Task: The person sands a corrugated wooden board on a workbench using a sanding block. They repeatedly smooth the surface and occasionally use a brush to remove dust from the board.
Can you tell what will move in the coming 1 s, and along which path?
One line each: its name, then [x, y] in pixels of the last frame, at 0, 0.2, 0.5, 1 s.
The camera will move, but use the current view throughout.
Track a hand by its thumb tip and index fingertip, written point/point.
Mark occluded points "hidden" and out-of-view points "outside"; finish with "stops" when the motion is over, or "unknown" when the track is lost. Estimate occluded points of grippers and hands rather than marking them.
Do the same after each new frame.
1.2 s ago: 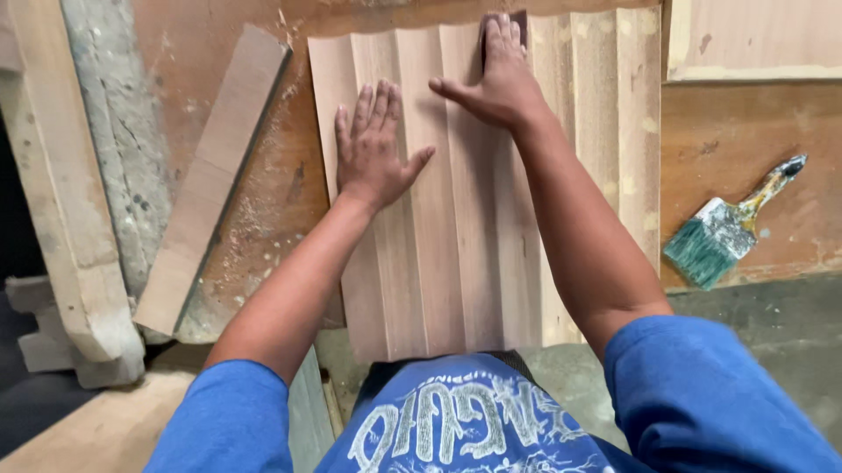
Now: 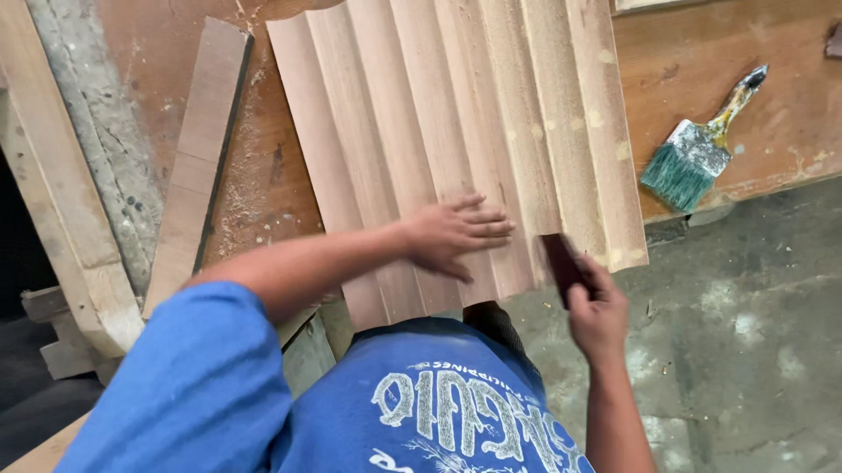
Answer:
dark maroon sanding block: [567, 268] [606, 279] [611, 275] [679, 187]
left hand: [472, 276]/[507, 234] [465, 128]/[485, 78] [489, 183]/[519, 122] [439, 59]/[402, 17]
right hand: [576, 291]/[579, 258] [623, 296]/[629, 266] [633, 278]/[637, 261] [711, 152]/[710, 161]

